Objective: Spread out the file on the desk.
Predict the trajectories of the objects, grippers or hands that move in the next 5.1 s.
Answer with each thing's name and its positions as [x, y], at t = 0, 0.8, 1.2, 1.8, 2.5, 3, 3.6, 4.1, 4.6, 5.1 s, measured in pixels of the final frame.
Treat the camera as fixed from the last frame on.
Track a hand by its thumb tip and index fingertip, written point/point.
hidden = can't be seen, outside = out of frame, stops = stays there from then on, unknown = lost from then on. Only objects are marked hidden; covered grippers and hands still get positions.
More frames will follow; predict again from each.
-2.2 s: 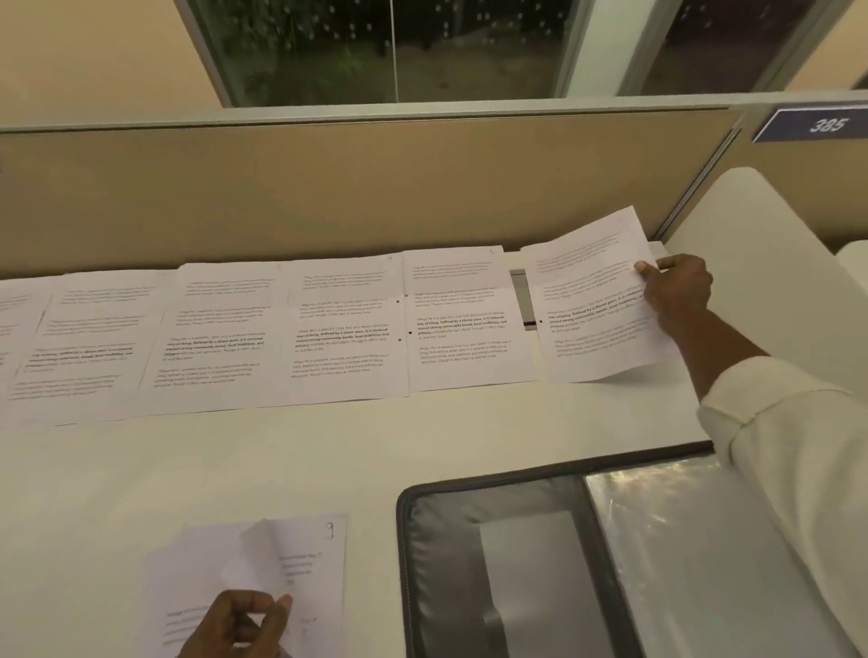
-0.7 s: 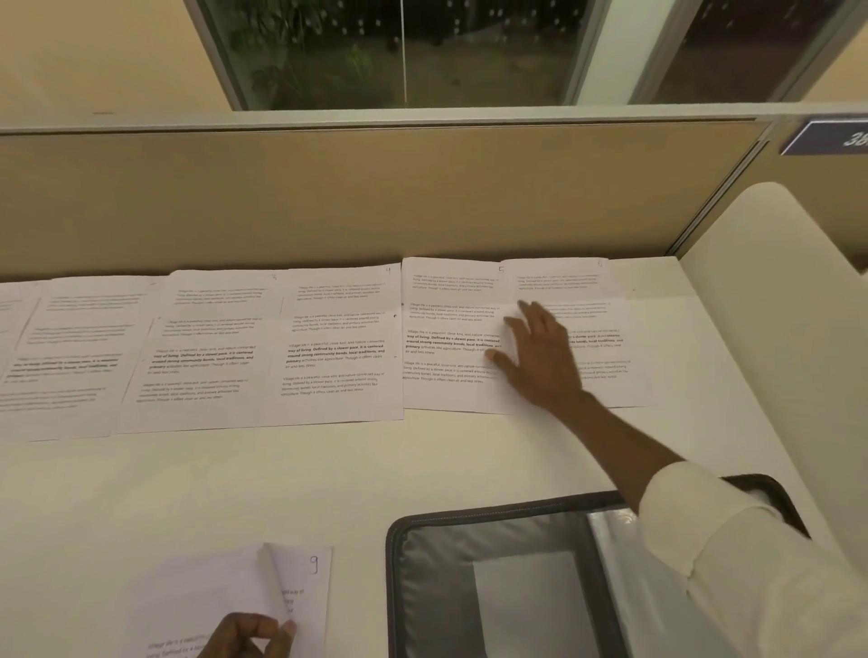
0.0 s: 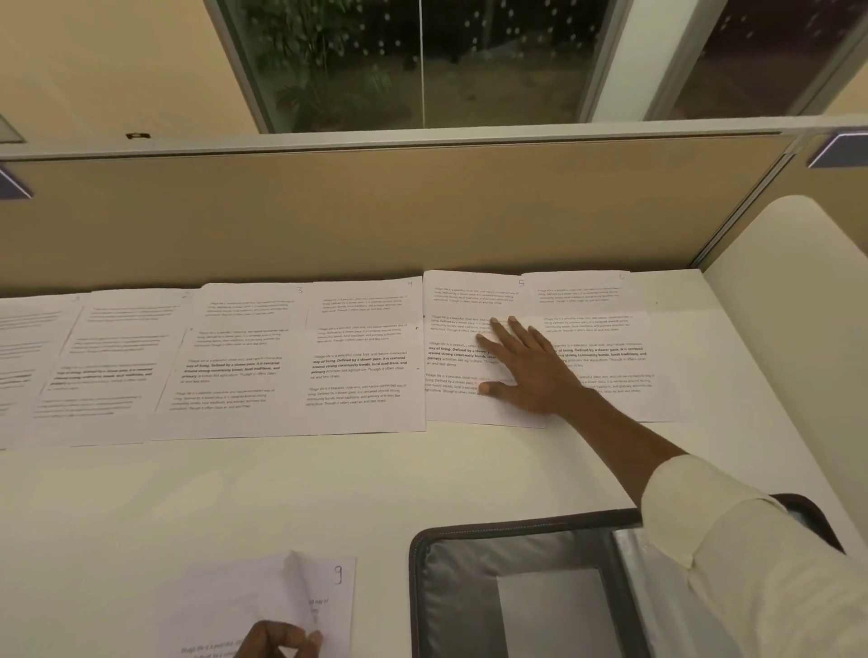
printed sheet numbered 7: hidden hidden hidden hidden hidden hidden [287, 564] [299, 651] [305, 657] [347, 559]

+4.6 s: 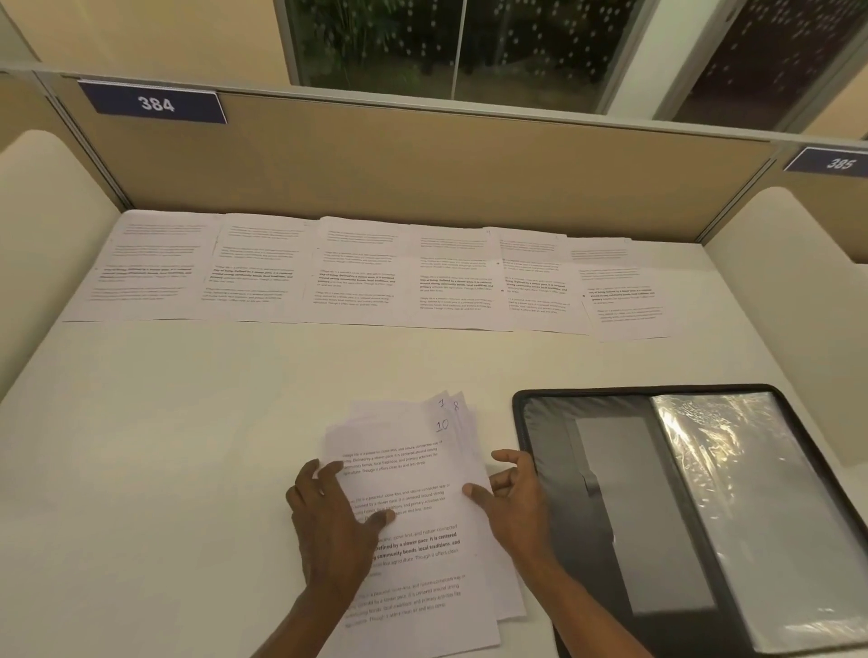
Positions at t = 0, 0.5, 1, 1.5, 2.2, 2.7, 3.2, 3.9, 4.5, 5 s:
printed sheet numbered 7: [458, 448] [481, 392] [481, 393] [556, 441] [690, 378] [697, 305] [691, 299] [699, 293] stops
printed sheet numbered 10: [410, 536] [425, 514] [423, 510] [423, 514] [425, 461] stops
left hand: [393, 517]/[339, 469] [392, 514]/[351, 475] [394, 515]/[355, 469] [391, 518]/[360, 478] [584, 427]/[565, 404] [660, 346]/[637, 302] [651, 352]/[629, 310] [643, 351]/[616, 318] [635, 347]/[605, 319] [635, 345]/[607, 316]
right hand: [468, 488]/[494, 460] [490, 480]/[500, 476] [488, 471]/[510, 496] [609, 417]/[621, 425] [753, 357]/[765, 356] [748, 280]/[764, 279] [697, 285]/[722, 266] [673, 304]/[677, 281] [669, 297]/[672, 275] [670, 298]/[673, 277]

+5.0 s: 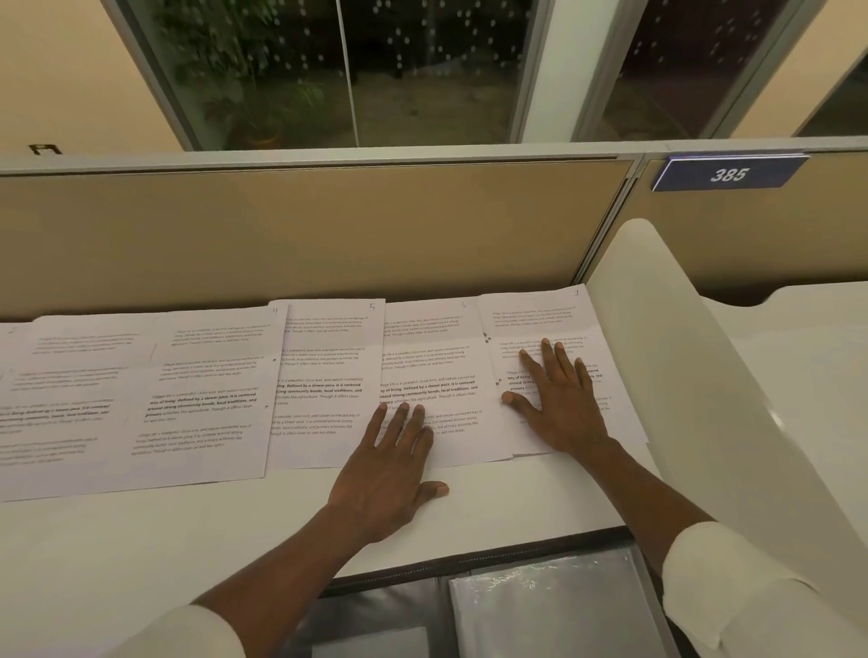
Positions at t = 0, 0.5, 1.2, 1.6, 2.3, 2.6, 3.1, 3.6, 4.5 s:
left hand: [444, 480]/[422, 426] [444, 490]/[415, 444] outside outside outside outside outside outside outside
right hand: [508, 391]/[526, 349] [516, 384]/[533, 352] [349, 605]/[351, 569] outside outside outside outside outside outside

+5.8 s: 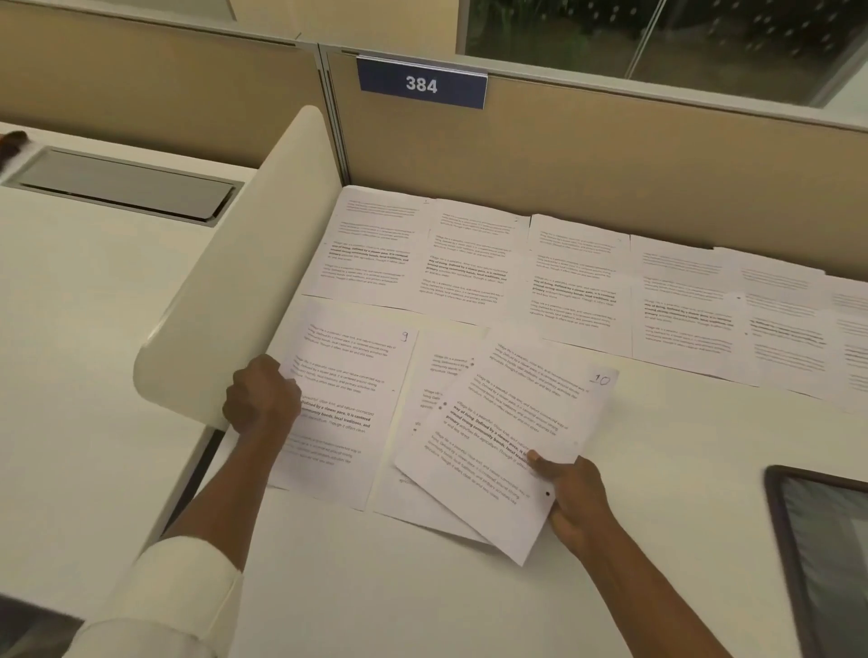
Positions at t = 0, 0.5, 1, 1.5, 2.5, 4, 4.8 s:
printed sheet numbered 8: [423, 427] [435, 454] [564, 475] [610, 425] [353, 387] [318, 389] [318, 389]
printed sheet numbered 9: [339, 407] [378, 442] [403, 415] [394, 417] hidden [443, 420] [455, 442]
printed sheet numbered 10: [505, 434] [522, 455] [472, 482] [460, 481] [506, 566] [514, 496] [592, 457]
left hand: [285, 387]/[274, 379] [369, 435]/[352, 374] [435, 457]/[416, 461] [416, 482]/[405, 470] [464, 533]/[463, 516] [466, 482]/[452, 466] [424, 416]/[415, 395]
right hand: [523, 459]/[530, 437] [535, 484]/[536, 453] [511, 495]/[527, 472] [655, 424]/[664, 429] [408, 374]/[424, 372] [564, 513]/[584, 500] [640, 459]/[687, 434]

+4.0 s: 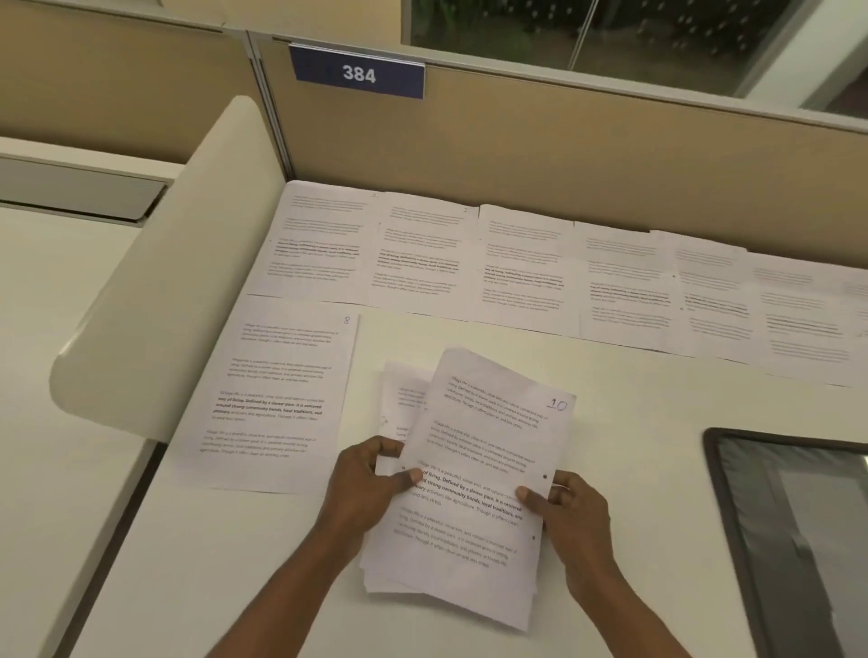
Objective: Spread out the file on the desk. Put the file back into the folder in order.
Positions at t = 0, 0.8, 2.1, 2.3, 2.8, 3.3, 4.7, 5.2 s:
printed sheet numbered 9: [400, 414] [415, 435] [408, 417] stops
printed sheet numbered 10: [475, 482] [547, 439] [543, 432] [556, 401] stops
left hand: [424, 472]/[410, 457] [382, 412]/[372, 392] [458, 450]/[418, 381] [459, 449]/[415, 380] [422, 444]/[411, 446] [402, 416]/[379, 437] [305, 264]/[265, 246] [300, 268]/[268, 250]
right hand: [520, 492]/[538, 478] [588, 436]/[628, 408] [506, 469]/[540, 416] [506, 467]/[538, 416] [530, 474]/[538, 446] [489, 419]/[490, 409] [347, 257]/[363, 251] [345, 273]/[376, 251]

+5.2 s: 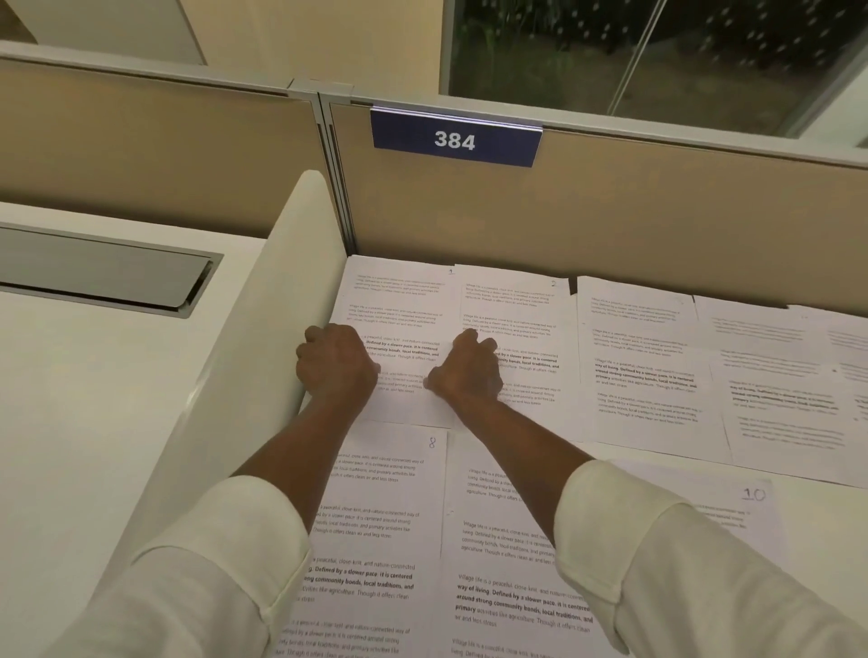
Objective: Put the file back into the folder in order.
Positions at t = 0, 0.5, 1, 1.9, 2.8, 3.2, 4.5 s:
printed sheet numbered 1: [396, 339] [397, 336] [396, 338] [435, 361] outside outside outside
left hand: [373, 369]/[334, 348] [390, 362]/[339, 347] [360, 354]/[329, 330] [409, 404]/[391, 373] outside outside outside
right hand: [427, 377]/[462, 345] [417, 366]/[466, 341] [432, 368]/[464, 343] [493, 387]/[508, 381] outside outside outside

